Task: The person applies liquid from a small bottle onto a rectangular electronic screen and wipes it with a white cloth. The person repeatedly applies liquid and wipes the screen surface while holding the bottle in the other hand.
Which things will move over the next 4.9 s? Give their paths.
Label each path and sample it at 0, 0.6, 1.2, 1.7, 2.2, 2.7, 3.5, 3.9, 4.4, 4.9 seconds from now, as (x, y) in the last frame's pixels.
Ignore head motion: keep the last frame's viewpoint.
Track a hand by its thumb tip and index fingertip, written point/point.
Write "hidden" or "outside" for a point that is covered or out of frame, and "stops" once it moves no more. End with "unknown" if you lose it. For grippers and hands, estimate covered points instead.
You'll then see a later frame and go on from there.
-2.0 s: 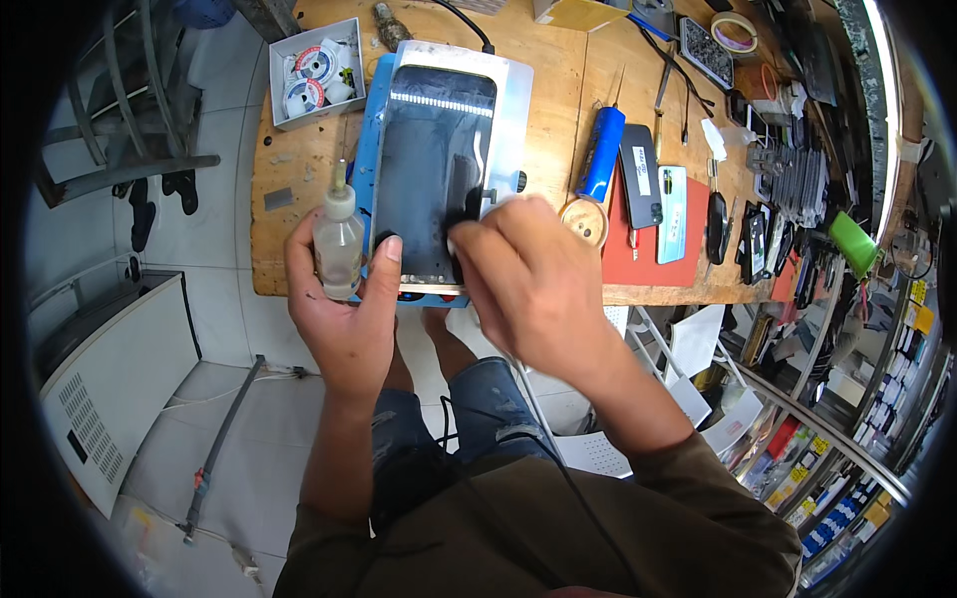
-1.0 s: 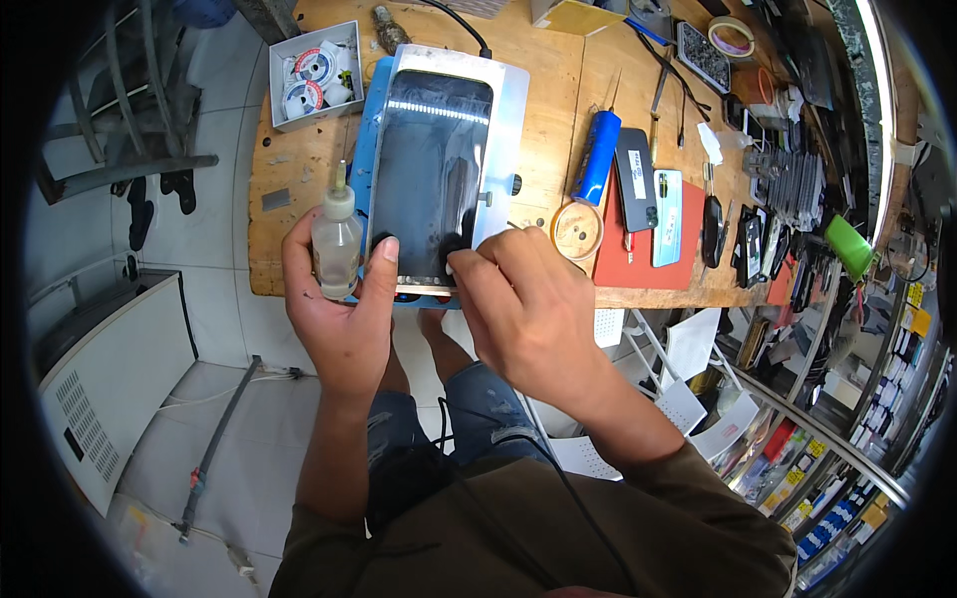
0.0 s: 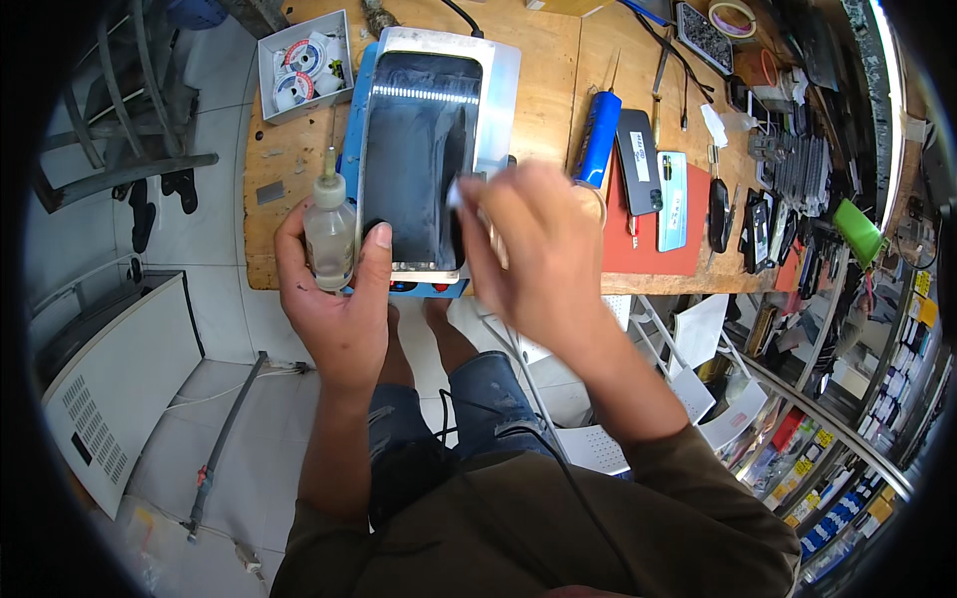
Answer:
small clear needle-tip bottle: (329, 235) (336, 231) (309, 262) (372, 354) (306, 299) (327, 252) stops
small white cloth: (455, 194) (458, 294) (535, 238) (518, 184) (465, 239) (456, 208) (441, 146) (428, 190) (425, 180) (431, 163)
left hand: (376, 228)/(323, 197) (382, 224)/(326, 194) (334, 278)/(286, 237) (393, 368)/(353, 335) (343, 303)/(304, 260) (358, 247)/(322, 217) stops
right hand: (464, 221)/(465, 191) (467, 301)/(457, 272) (528, 258)/(541, 227) (517, 201)/(507, 163) (474, 257)/(462, 222) (465, 216)/(468, 198) (451, 154)/(464, 144) (435, 202)/(445, 189) (448, 213)/(456, 201) (448, 189)/(448, 166)

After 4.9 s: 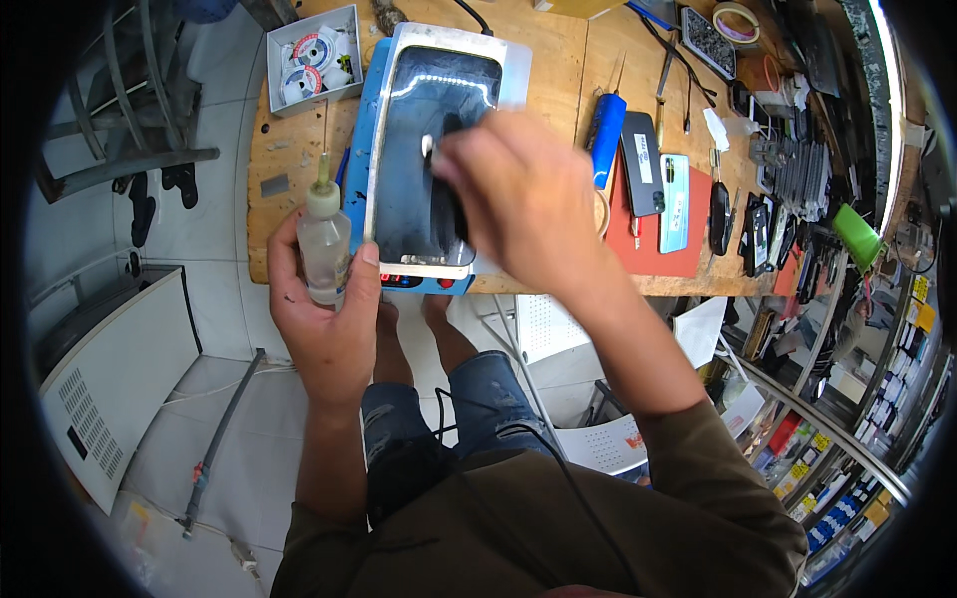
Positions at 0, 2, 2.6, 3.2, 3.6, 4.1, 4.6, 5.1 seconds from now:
small white cloth: (437, 160) (447, 131) (462, 232) (429, 247) (457, 264) (478, 269) (412, 257) (403, 280)
right hand: (453, 186)/(454, 163) (441, 168)/(472, 163) (454, 250)/(467, 237) (446, 270)/(448, 251) (469, 276)/(475, 254) (476, 287)/(487, 265) (419, 288)/(426, 261) (408, 292)/(407, 266)

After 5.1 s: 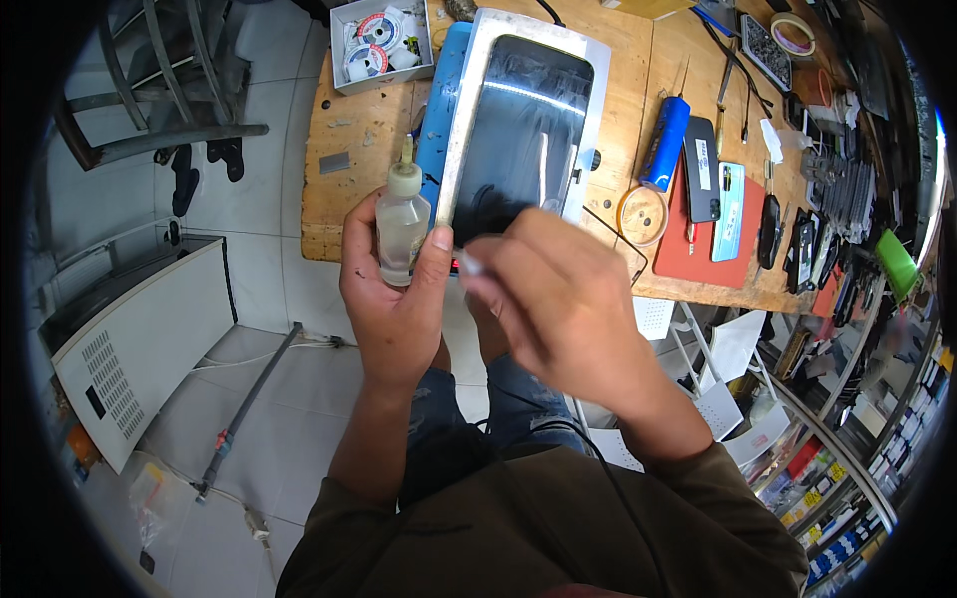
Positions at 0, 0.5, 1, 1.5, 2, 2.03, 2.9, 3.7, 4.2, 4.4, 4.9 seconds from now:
small clear needle-tip bottle: (401, 224) (397, 255) (358, 227) (281, 218) (229, 220) (230, 227) (282, 298) (316, 168) (368, 152) (402, 143) (364, 156)
small white cloth: (470, 265) (611, 165) (580, 194) hidden hidden hidden hidden (556, 212) (551, 255) (547, 244) (555, 281)
black phone screen panel: (520, 144) (520, 144) (520, 144) (511, 136) (568, 155) (566, 164) (503, 154) (512, 139) stops
left hand: (439, 232)/(402, 192) (416, 273)/(377, 221) (360, 256)/(355, 203) (314, 235)/(303, 198) (255, 224)/(252, 216) (256, 230)/(252, 224) (306, 289)/(299, 289) (323, 190)/(335, 156) (363, 155)/(386, 151) (394, 144)/(429, 152) (364, 178)/(390, 139)
right hand: (473, 277)/(475, 251) (602, 190)/(615, 156) (565, 206)/(589, 172) (450, 189)/(560, 144) (609, 210)/(576, 108) (612, 208)/(564, 116) (541, 122)/(493, 87) (530, 208)/(552, 205) (539, 242)/(557, 246) (528, 228)/(557, 237) (537, 273)/(568, 278)

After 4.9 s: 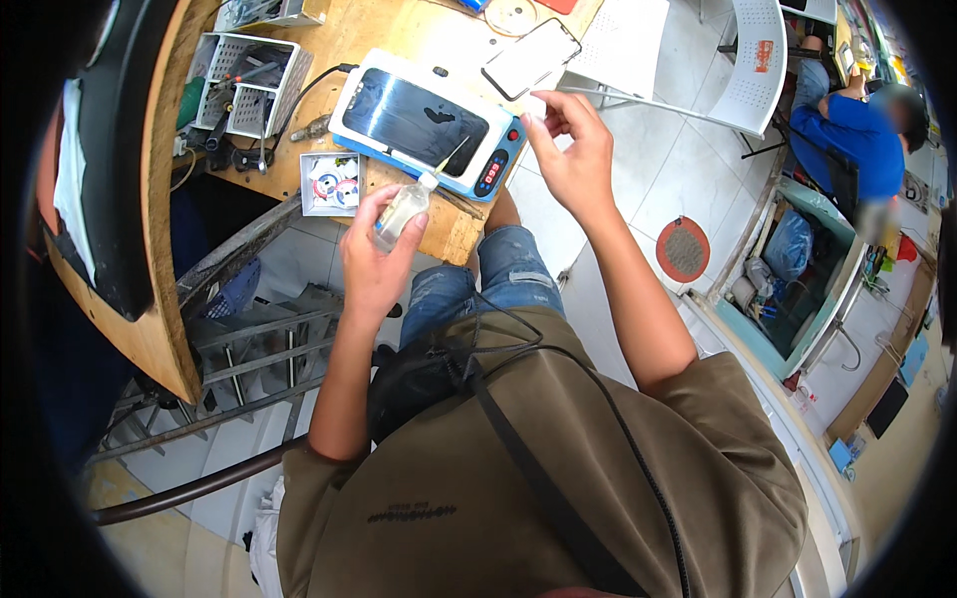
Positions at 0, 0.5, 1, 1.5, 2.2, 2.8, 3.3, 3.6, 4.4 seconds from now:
small clear needle-tip bottle: (404, 211) (388, 227) (345, 198) (378, 162) (382, 164) (379, 164) stops
small white cloth: (529, 108) (505, 150) (452, 172) (447, 172) (453, 153) (453, 176) (481, 123) (481, 125) (476, 152)
left hand: (417, 215)/(399, 192) (400, 230)/(378, 211) (380, 200)/(345, 171) (410, 154)/(379, 135) (411, 155)/(381, 135) (410, 156)/(378, 137) (403, 158)/(376, 139) unknown
right hand: (518, 119)/(531, 97) (501, 167)/(507, 142) (457, 189)/(459, 173) (456, 175)/(465, 164) (464, 165)/(468, 154) (464, 179)/(468, 167) (477, 154)/(484, 135) (478, 155)/(485, 135) (477, 171)/(481, 145)

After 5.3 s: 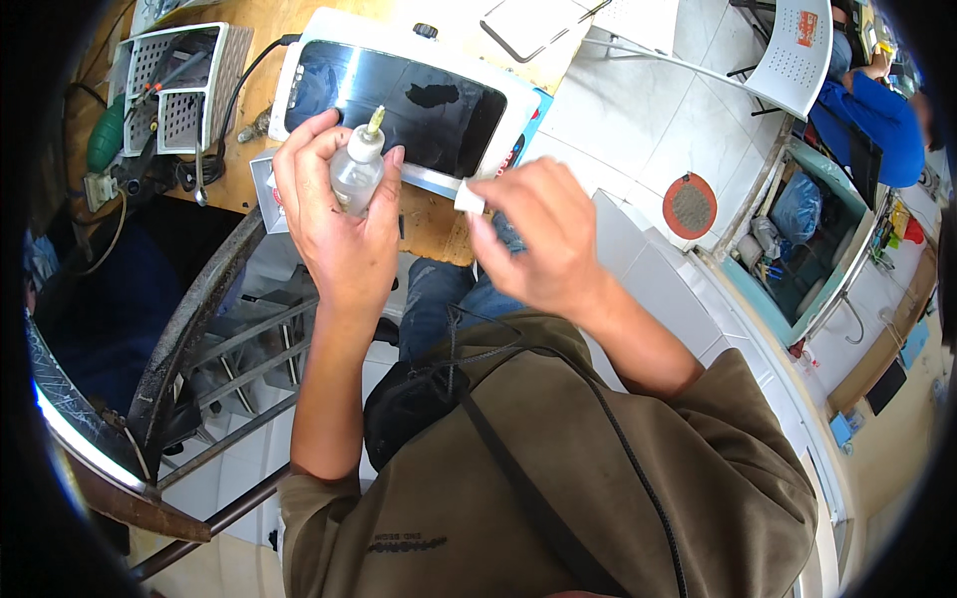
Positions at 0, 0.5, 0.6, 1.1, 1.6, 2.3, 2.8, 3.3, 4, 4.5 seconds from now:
small clear needle-tip bottle: (357, 170) (359, 170) (359, 170) (361, 169) (362, 170) (345, 172) (323, 172) stops
small white cloth: (470, 197) (483, 130) (472, 175) (468, 198) (426, 169) (410, 164) (441, 179) (387, 167) (417, 180) (381, 162)
right hand: (481, 199)/(481, 175) (483, 165)/(490, 142) (482, 183)/(482, 162) (472, 212)/(478, 189) (449, 185)/(438, 164) (434, 182)/(428, 160) (442, 190)/(439, 169) (408, 186)/(402, 161) (433, 203)/(429, 182) (401, 180)/(397, 159)

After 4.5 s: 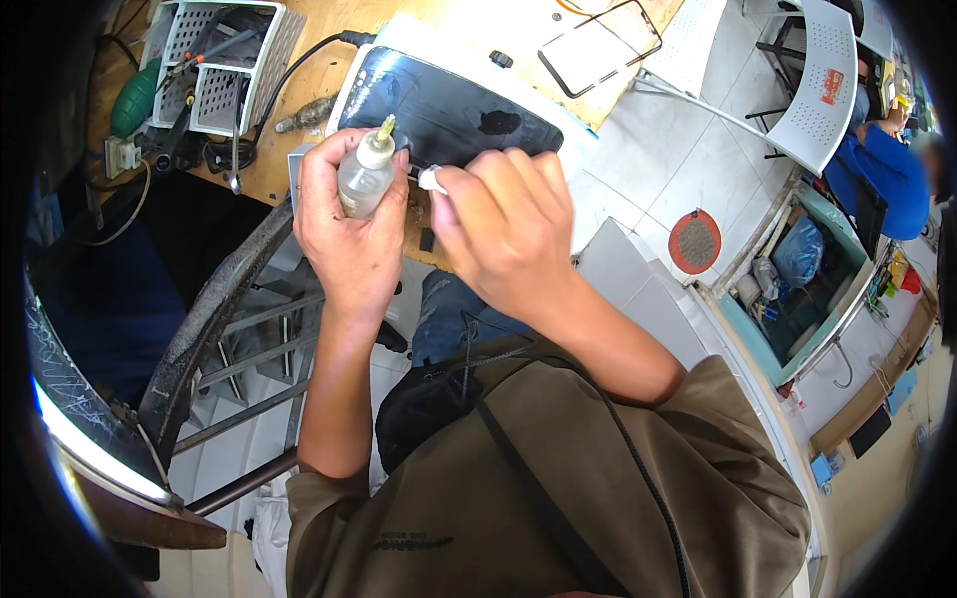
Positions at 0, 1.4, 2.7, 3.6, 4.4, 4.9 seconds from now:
small clear needle-tip bottle: (366, 175) (420, 285) (362, 170) (354, 179) (346, 173) (350, 173)
small white cloth: (432, 179) (548, 181) (495, 200) (552, 211) (525, 221) (508, 230)
left hand: (403, 158)/(366, 139) (433, 291)/(415, 254) (405, 153)/(360, 130) (395, 161)/(351, 141) (389, 151)/(349, 137) (391, 153)/(350, 138)
right hand: (448, 199)/(451, 180) (549, 198)/(555, 171) (492, 213)/(511, 208) (541, 237)/(553, 214) (534, 240)/(541, 215) (511, 237)/(513, 217)

